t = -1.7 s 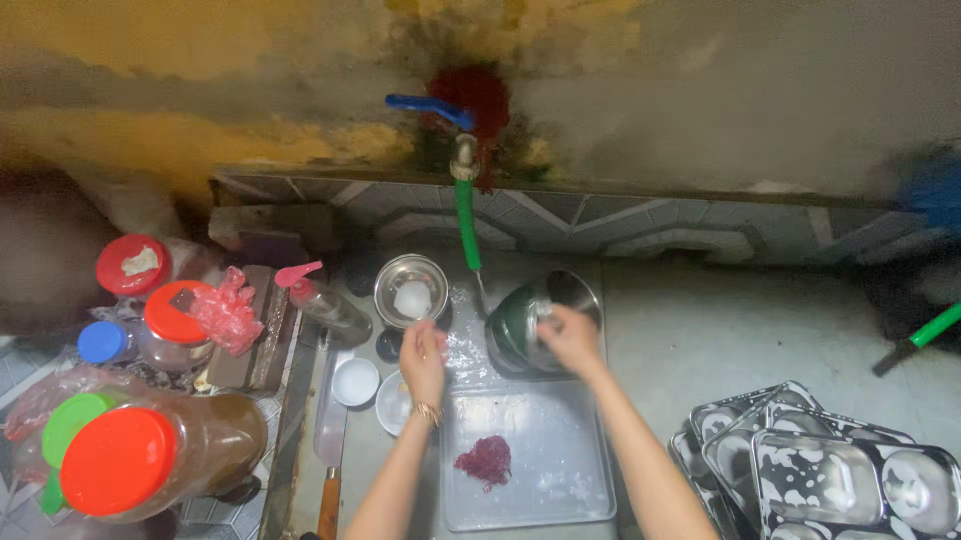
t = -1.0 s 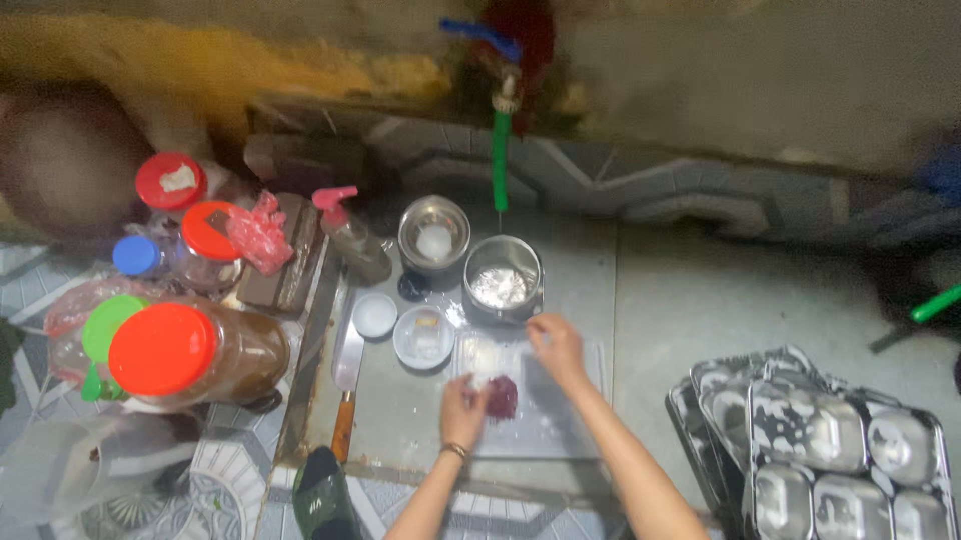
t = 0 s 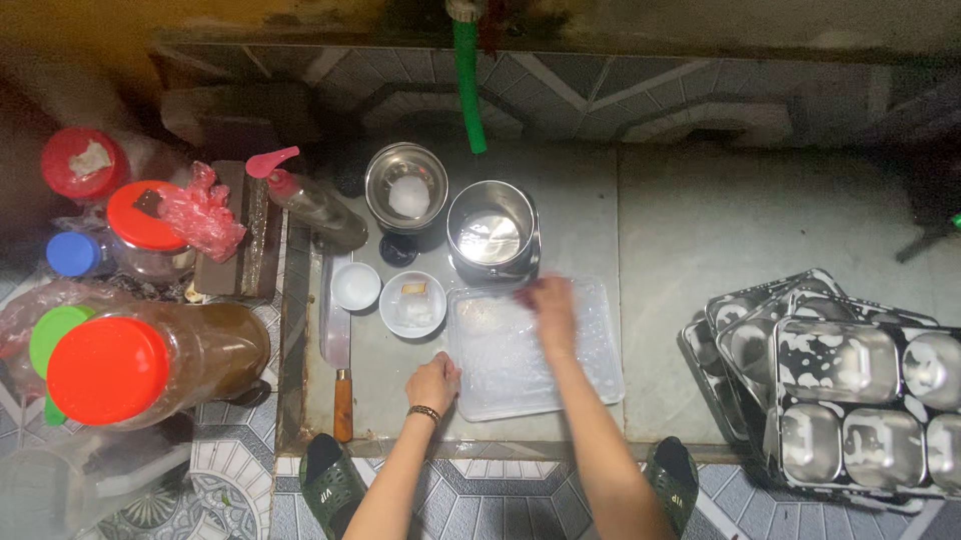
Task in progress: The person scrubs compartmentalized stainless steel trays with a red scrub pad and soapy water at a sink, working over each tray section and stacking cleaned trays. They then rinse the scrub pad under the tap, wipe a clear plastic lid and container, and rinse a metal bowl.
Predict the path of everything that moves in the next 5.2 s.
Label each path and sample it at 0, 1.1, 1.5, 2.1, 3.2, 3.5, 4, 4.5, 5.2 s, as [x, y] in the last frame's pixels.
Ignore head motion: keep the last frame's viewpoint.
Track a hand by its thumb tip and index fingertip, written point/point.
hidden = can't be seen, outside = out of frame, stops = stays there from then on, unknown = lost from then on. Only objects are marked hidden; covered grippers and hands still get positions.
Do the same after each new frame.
red scrub pad: [527, 297] [551, 387] [461, 324] [515, 333] [515, 393] [595, 354] [598, 385] [505, 301] [550, 397]
left hand: [459, 370]/[450, 370] [461, 380]/[453, 334] [456, 382]/[450, 334] [459, 385]/[451, 330] [456, 373]/[453, 314] [457, 372]/[450, 312] [460, 377]/[449, 319] [457, 380]/[453, 319] [462, 365]/[456, 338]
right hand: [526, 295]/[523, 291] [561, 405]/[539, 395] [462, 342]/[444, 310] [512, 321]/[509, 324] [515, 392]/[509, 365] [596, 346]/[585, 348] [593, 368]/[598, 365] [507, 327]/[498, 279] [561, 404]/[547, 403]

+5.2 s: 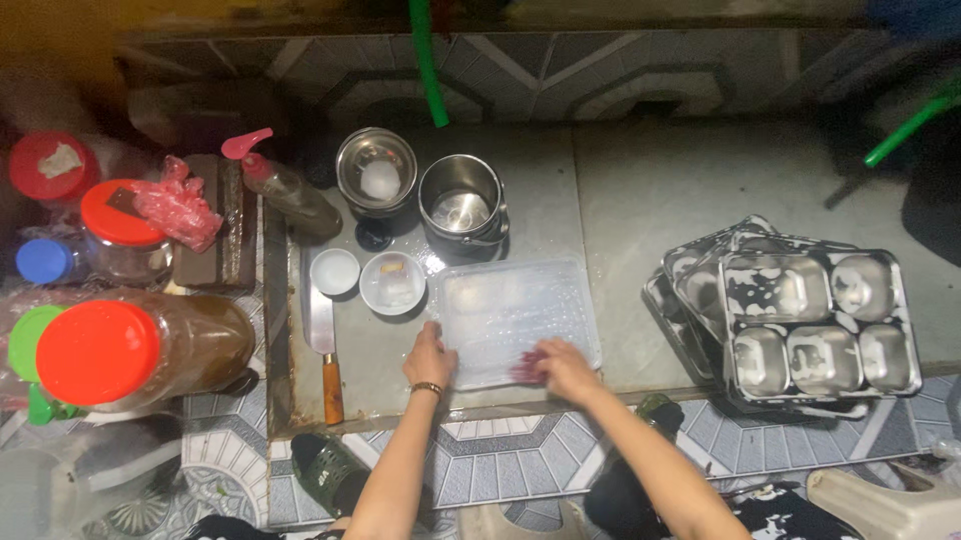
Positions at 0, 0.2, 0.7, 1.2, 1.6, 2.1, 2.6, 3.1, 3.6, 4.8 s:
red scrub pad: [532, 366] [562, 347] [563, 323] [495, 270] [432, 323] [621, 294] [487, 314] [531, 293] [573, 303] [538, 322]
clear plastic lid: [515, 322] [513, 322] [501, 329] [497, 331] [495, 329] [521, 324] [483, 342] [490, 343] [502, 318] [810, 332]
clear plastic lid: hidden hidden hidden [514, 324] [514, 324] [514, 324] [514, 324] [514, 324] hidden [492, 323]
left hand: [445, 349]/[437, 325] [441, 343]/[436, 332] [429, 340]/[417, 337] [417, 309]/[422, 309] [402, 302]/[412, 306] [490, 340]/[503, 327] [409, 337]/[401, 290] [415, 323]/[402, 297] [434, 285]/[441, 261] [428, 339]/[411, 334]
right hand: [543, 374]/[530, 375] [579, 340]/[562, 334] [562, 327]/[565, 314] [496, 272]/[489, 250] [432, 345]/[429, 312] [639, 273]/[624, 262] [472, 325]/[476, 301] [512, 295]/[528, 266] [568, 305]/[573, 276] [528, 321]/[538, 288]

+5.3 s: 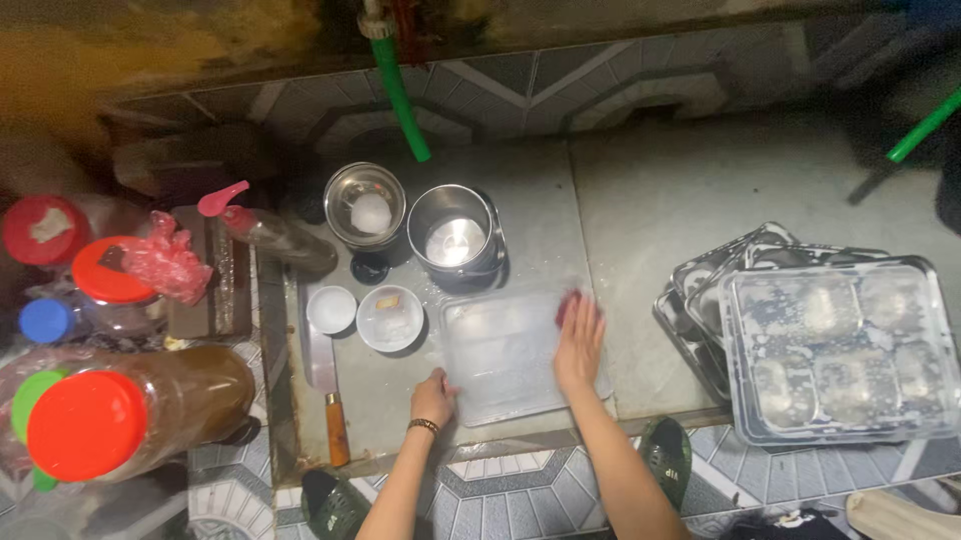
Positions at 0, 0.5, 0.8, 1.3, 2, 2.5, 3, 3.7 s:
red scrub pad: [568, 309] [459, 311] [483, 376] [491, 383] [446, 364] [450, 337] [555, 311] [436, 351]
clear plastic lid: [521, 354] [531, 350] [525, 335] [519, 332] [507, 339] [513, 354] [504, 356] [497, 330]
left hand: [456, 386]/[446, 377] [458, 398]/[451, 382] [461, 393]/[455, 379] [466, 383]/[454, 380] [432, 357]/[437, 363] [434, 349]/[430, 328] [424, 355]/[424, 336] [418, 331]/[415, 308]
right hand: [563, 322]/[574, 279] [456, 313]/[451, 279] [485, 417]/[451, 395] [494, 374]/[490, 363] [462, 365]/[446, 346] [458, 363]/[444, 317] [555, 317]/[546, 280] [426, 372]/[415, 331]

